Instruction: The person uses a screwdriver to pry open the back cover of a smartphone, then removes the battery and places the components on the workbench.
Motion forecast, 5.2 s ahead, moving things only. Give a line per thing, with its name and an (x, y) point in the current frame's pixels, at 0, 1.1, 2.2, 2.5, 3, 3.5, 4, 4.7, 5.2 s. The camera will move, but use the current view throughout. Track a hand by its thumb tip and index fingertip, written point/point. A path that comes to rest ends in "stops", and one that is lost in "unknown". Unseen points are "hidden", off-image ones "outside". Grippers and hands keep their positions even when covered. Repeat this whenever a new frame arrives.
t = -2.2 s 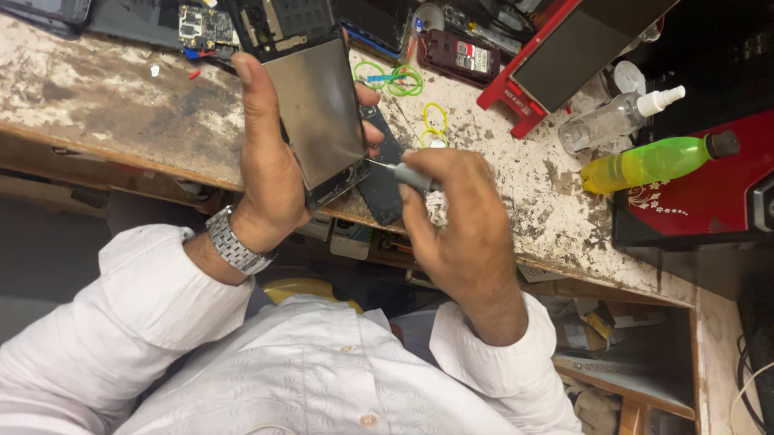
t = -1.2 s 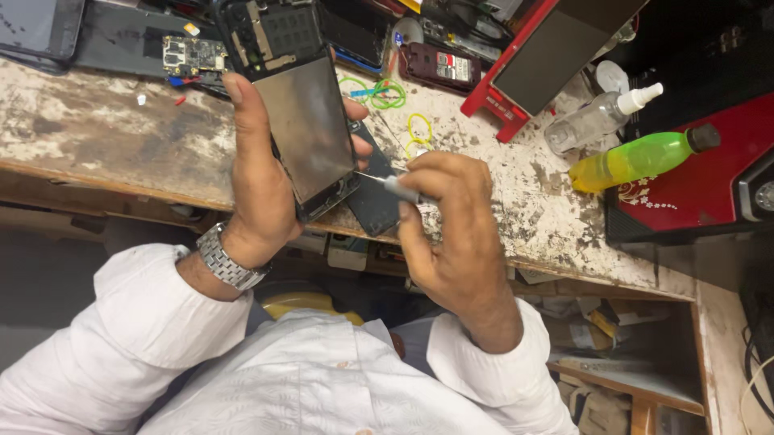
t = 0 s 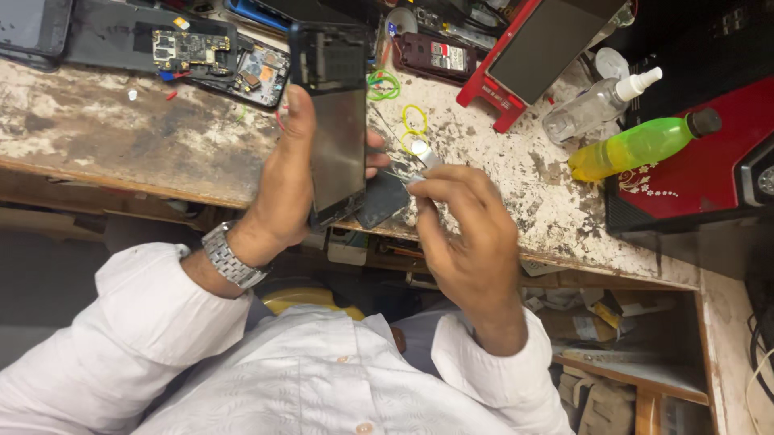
black smartphone with exposed back: (335, 123) (295, 107) (301, 102) (295, 96) (297, 93) (303, 102) (325, 119) (308, 104) (313, 103)
silver precision screwdriver: (414, 184) (406, 210) (398, 192) (399, 189) (405, 188) (417, 181) (426, 199) (387, 214) (382, 206)
left hand: (290, 92)/(367, 108) (199, 59)/(331, 66) (210, 58)/(331, 58) (203, 50)/(326, 53) (201, 43)/(331, 36) (231, 61)/(339, 68) (261, 69)/(354, 96) (215, 54)/(340, 58) (227, 49)/(345, 58)
right hand: (425, 204)/(420, 189) (404, 219)/(410, 204) (403, 192)/(410, 162) (398, 192)/(413, 163) (405, 198)/(413, 169) (423, 197)/(422, 185) (432, 212)/(435, 199) (384, 220)/(392, 203) (384, 211)/(383, 186)

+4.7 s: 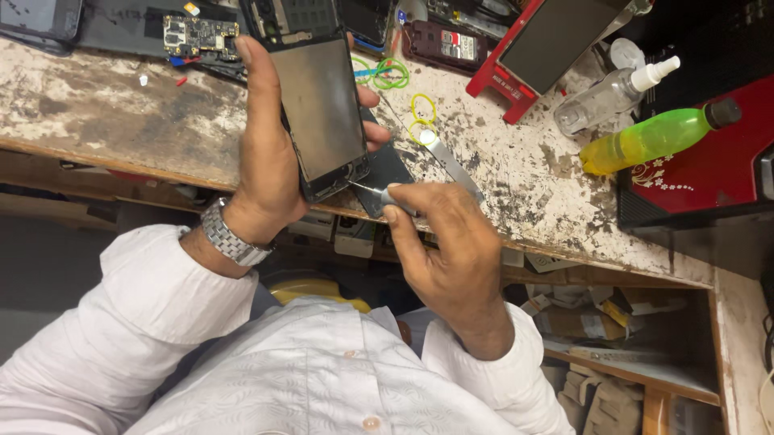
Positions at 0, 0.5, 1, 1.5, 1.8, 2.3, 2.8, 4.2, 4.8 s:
black smartphone with exposed back: (316, 89) (321, 89) (317, 80) (320, 77) (319, 75) (321, 79) (350, 112) (343, 95) (340, 90)
silver precision screwdriver: (393, 201) (387, 192) (394, 184) (397, 178) (402, 183) (419, 172) (432, 178) (410, 186) (411, 178)
left hand: (225, 36)/(349, 44) (237, 32)/(353, 44) (226, 23)/(350, 30) (232, 16)/(353, 25) (234, 15)/(352, 26) (260, 23)/(353, 43) (302, 62)/(381, 100) (277, 46)/(375, 74) (274, 36)/(368, 68)
right hand: (390, 207)/(398, 189) (389, 198)/(389, 171) (403, 185)/(406, 154) (406, 180)/(410, 160) (398, 190)/(412, 170) (431, 184)/(429, 171) (440, 191)/(436, 176) (404, 200)/(411, 171) (413, 189)/(417, 164)

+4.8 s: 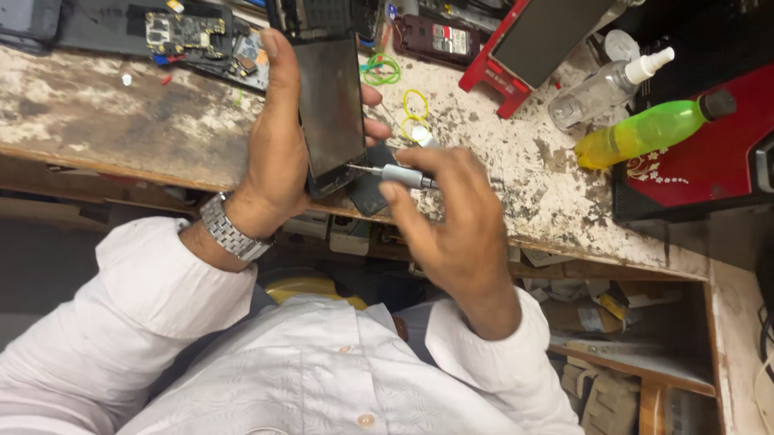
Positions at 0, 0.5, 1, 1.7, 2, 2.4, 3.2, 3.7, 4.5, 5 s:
black smartphone with exposed back: (328, 87) (325, 83) (328, 83) (327, 81) (325, 82) (319, 71) (325, 79) (326, 72) (332, 66) (332, 65)
silver precision screwdriver: (402, 175) (398, 174) (391, 177) (390, 176) (390, 173) (394, 167) (393, 169) (404, 157) (401, 155) (412, 161)
left hand: (256, 32)/(356, 64) (262, 29)/(356, 63) (262, 30)/(355, 67) (260, 31)/(355, 61) (252, 26)/(353, 56) (246, 18)/(348, 47) (252, 21)/(351, 57) (257, 13)/(352, 46) (262, 5)/(356, 39) (262, 7)/(356, 28)
right hand: (403, 187)/(407, 161) (390, 186)/(400, 159) (407, 170)/(401, 158) (402, 169)/(402, 159) (392, 173)/(401, 149) (400, 168)/(400, 149) (411, 164)/(403, 146) (406, 166)/(413, 142) (410, 155)/(410, 142) (417, 184)/(407, 176)

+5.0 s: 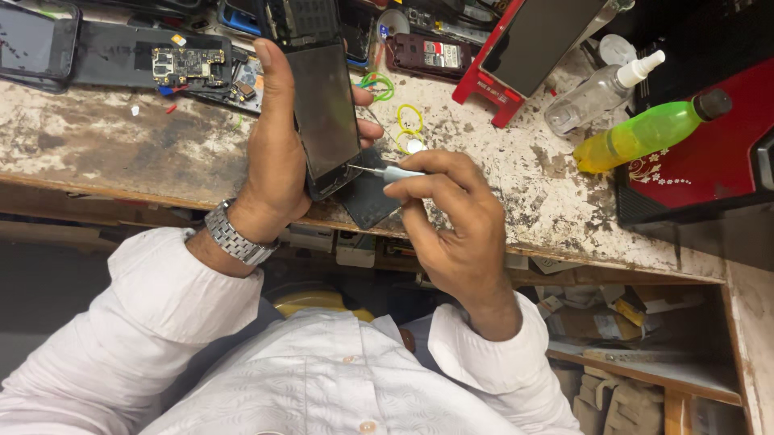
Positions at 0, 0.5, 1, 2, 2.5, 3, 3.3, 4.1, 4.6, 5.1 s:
black smartphone with exposed back: (322, 89) (312, 89) (320, 93) (311, 86) (303, 96) (307, 101) (308, 100) (314, 97) (318, 94) (341, 128)
silver precision screwdriver: (403, 175) (431, 171) (376, 183) (386, 162) (430, 174) (402, 182) (398, 183) (397, 172) (392, 174) (386, 168)
left hand: (251, 42)/(345, 52) (234, 38)/(340, 44) (267, 77)/(352, 85) (243, 37)/(336, 58) (212, 51)/(323, 43) (222, 63)/(333, 52) (224, 64)/(334, 57) (243, 60)/(341, 67) (252, 56)/(344, 71) (293, 92)/(373, 122)
right hand: (409, 197)/(398, 191) (442, 169)/(451, 156) (351, 175)/(363, 145) (369, 173)/(365, 163) (428, 175)/(458, 140) (398, 185)/(429, 170) (395, 186)/(423, 169) (392, 176)/(410, 154) (402, 167)/(404, 159) (391, 176)/(394, 163)

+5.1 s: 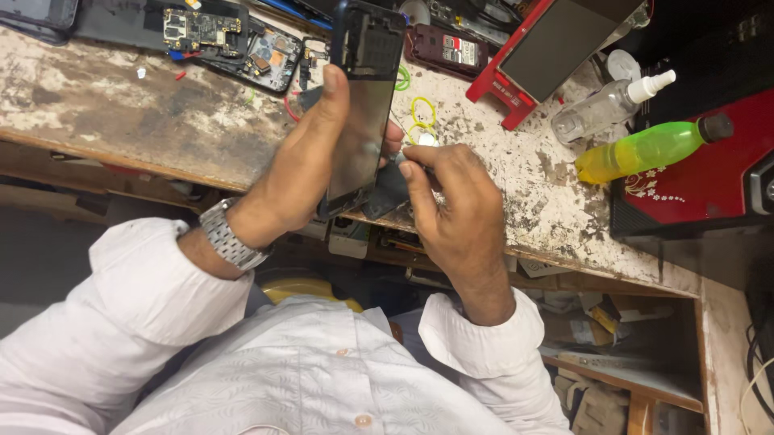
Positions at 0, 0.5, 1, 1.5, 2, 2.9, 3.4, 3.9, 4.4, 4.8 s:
black smartphone with exposed back: (362, 114) (338, 94) (338, 90) (342, 83) (345, 78) (340, 70) (336, 60) (359, 47) (325, 43) (309, 39)
silver precision screwdriver: (402, 158) (406, 196) (370, 195) (380, 193) (378, 181) (377, 184) (483, 144) (392, 153) (398, 154) (473, 123)
left hand: (322, 71)/(391, 111) (267, 28)/(370, 68) (251, 24)/(369, 52) (268, 25)/(371, 55) (271, 16)/(370, 54) (270, 6)/(370, 45) outside/(362, 47) (314, 19)/(387, 39) outside/(352, 24) outside
right hand: (406, 168)/(410, 154) (416, 196)/(421, 186) (379, 201)/(389, 189) (378, 203)/(387, 178) (391, 177)/(388, 157) (387, 172)/(390, 156) (518, 136)/(498, 133) (369, 143)/(384, 121) (381, 152)/(395, 136) (461, 123)/(430, 133)

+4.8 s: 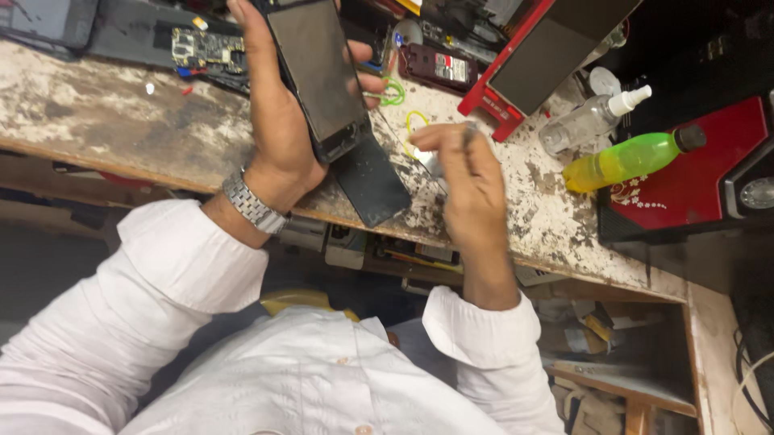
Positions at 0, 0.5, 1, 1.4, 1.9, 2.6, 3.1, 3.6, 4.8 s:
black smartphone with exposed back: (312, 58) (323, 63) (328, 67) (329, 71) (336, 75) (339, 71) (341, 70) (338, 69) (331, 102)
silver precision screwdriver: (466, 135) (415, 177) (390, 182) (375, 181) (381, 179) (393, 181) (385, 180) (401, 177) (392, 212)
left hand: (219, 9)/(337, 15) (223, 11)/(348, 17) (236, 18)/(357, 36) (249, 22)/(357, 41) (263, 17)/(364, 34) (266, 19)/(364, 39) (271, 13)/(369, 51) (266, 11)/(364, 39) (249, 37)/(366, 63)
right hand: (454, 135)/(425, 145) (407, 184)/(447, 158) (384, 188)/(409, 174) (374, 186)/(382, 172) (390, 176)/(384, 140) (388, 188)/(394, 163) (399, 182)/(401, 157) (406, 194)/(406, 177) (388, 217)/(397, 202)

